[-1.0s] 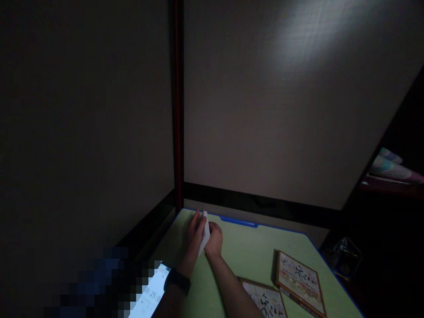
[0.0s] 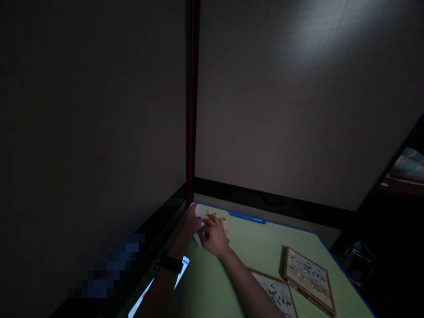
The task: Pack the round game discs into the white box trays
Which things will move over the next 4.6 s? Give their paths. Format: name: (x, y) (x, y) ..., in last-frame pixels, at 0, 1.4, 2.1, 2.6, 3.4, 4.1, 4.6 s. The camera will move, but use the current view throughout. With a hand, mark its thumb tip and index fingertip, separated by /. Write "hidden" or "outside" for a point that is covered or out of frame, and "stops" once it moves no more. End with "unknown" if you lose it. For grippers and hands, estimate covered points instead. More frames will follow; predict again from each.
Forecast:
white box tray: hidden (238, 228) (267, 235) stops
printed box lid: (309, 278) (309, 278) (309, 278) (315, 278) (322, 280) (309, 256) (305, 255)
printed box lid: (274, 298) (274, 298) (276, 310) (275, 312) (271, 308) (274, 311) (274, 311)
right hand: (202, 234)/(196, 233) (252, 230)/(247, 227) (282, 248)/(283, 238) (306, 287)/(292, 252) (286, 271)/(282, 270) (301, 262)/(296, 250) (294, 264)/(290, 250)

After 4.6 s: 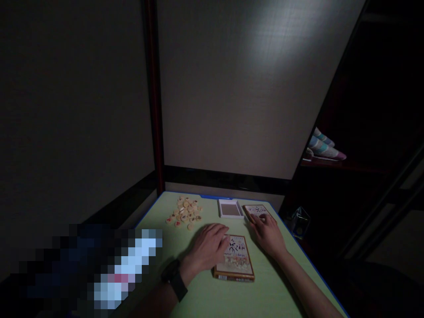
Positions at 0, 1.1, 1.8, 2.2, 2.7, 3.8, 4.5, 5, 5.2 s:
printed box lid: (234, 258) (275, 230) (272, 228) stops
left hand: (227, 237)/(231, 231) (222, 232)/(224, 237) (221, 235)/(223, 240) (221, 235)/(222, 241) (219, 234)/(221, 239) (216, 231)/(220, 237) (216, 230)/(217, 237) (216, 229)/(218, 236) (220, 235)/(222, 237)
right hand: (251, 224)/(249, 215) (266, 241)/(273, 219) (264, 236)/(270, 221) (261, 239)/(266, 222) (259, 239)/(263, 223) (248, 248)/(246, 229) (219, 287)/(213, 244) (224, 270)/(221, 233) (242, 230)/(239, 234)

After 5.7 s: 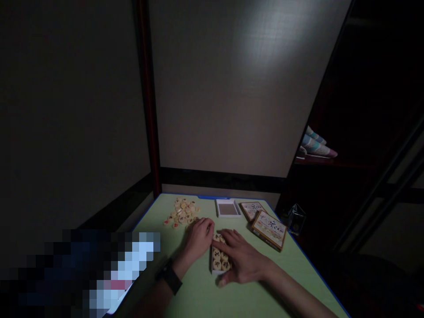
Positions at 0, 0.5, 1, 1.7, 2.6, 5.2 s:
white box tray: (229, 253) (228, 251) (221, 226) (207, 223) (208, 227) (203, 222)
bunch of round wooden game discs: (222, 253) (221, 250) (216, 222) (202, 215) (202, 221) hidden
left hand: (211, 225)/(214, 230) (212, 223)/(214, 227) (208, 214)/(224, 219) (201, 212)/(210, 207) (202, 215)/(209, 210) (199, 208)/(201, 204)
right hand: (220, 295)/(209, 244) (218, 281)/(209, 243) (210, 237)/(211, 213) (197, 219)/(200, 207) (202, 216)/(204, 208) (207, 206)/(200, 201)

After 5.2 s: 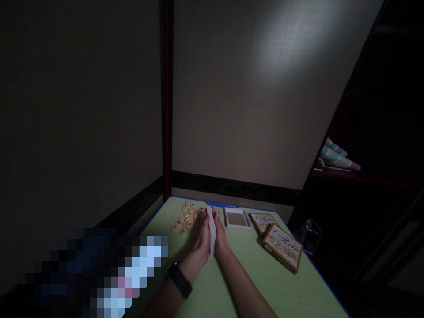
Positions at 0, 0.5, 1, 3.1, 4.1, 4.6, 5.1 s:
white box tray: (211, 230) (218, 228) (218, 227) (224, 226) (220, 225) stops
left hand: (208, 215)/(210, 210) (218, 214)/(214, 209) (215, 214)/(214, 209) (231, 236)/(223, 209) (227, 234)/(221, 210) stops

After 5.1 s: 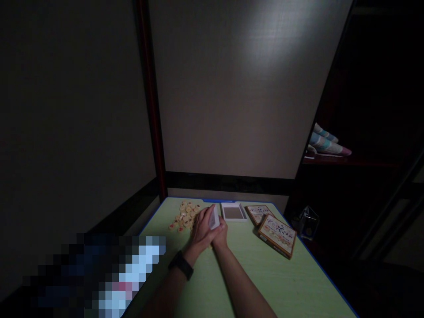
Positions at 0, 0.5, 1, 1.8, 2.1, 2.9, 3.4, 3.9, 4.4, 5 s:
white box tray: (213, 220) (202, 218) (188, 214) (215, 210) (242, 248) (238, 246) (230, 229) (232, 225) (232, 225) (235, 241)
bunch of round wooden game discs: hidden (208, 230) (205, 224) (200, 221) stops
left hand: (221, 226)/(214, 205) (209, 214)/(205, 200) (191, 203)/(191, 195) (205, 209)/(211, 199) (223, 228)/(228, 220) (219, 233)/(222, 229) (218, 232)/(221, 226) (223, 238)/(224, 228) (222, 234)/(222, 224) (202, 231)/(204, 229)
right hand: (210, 219)/(207, 220) (210, 218)/(206, 223) (199, 235)/(194, 233) (239, 210)/(240, 201) (258, 232)/(250, 221) (241, 263)/(235, 252) (233, 241)/(228, 235) (233, 237)/(230, 230) (235, 240)/(232, 234) (229, 245)/(237, 252)

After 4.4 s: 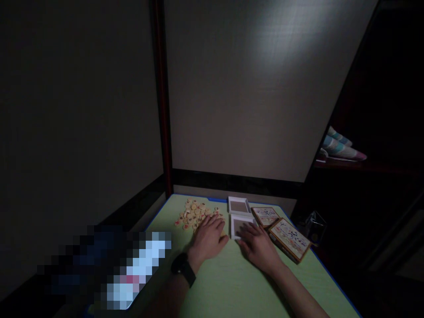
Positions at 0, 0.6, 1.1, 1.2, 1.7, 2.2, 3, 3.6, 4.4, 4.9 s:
white box tray: (243, 227) (248, 244) stops
round wooden disc with dark character: hidden hidden (209, 236) (211, 233) (208, 239) (211, 252) stops
left hand: (227, 234)/(228, 224) (208, 229)/(209, 228) (207, 242)/(213, 238) (211, 238)/(214, 232) (209, 241)/(208, 236) (210, 258)/(211, 256) (206, 243)/(211, 243) (208, 241)/(214, 244) (209, 244)/(211, 246) unknown
right hand: (240, 241)/(237, 234) (234, 246)/(242, 253) (233, 250)/(240, 257) (231, 249)/(240, 259) (224, 242)/(222, 243) (218, 239)/(214, 238) (223, 242)/(219, 250) (223, 233)/(223, 237) (228, 237)/(222, 242) (228, 234)/(224, 241)

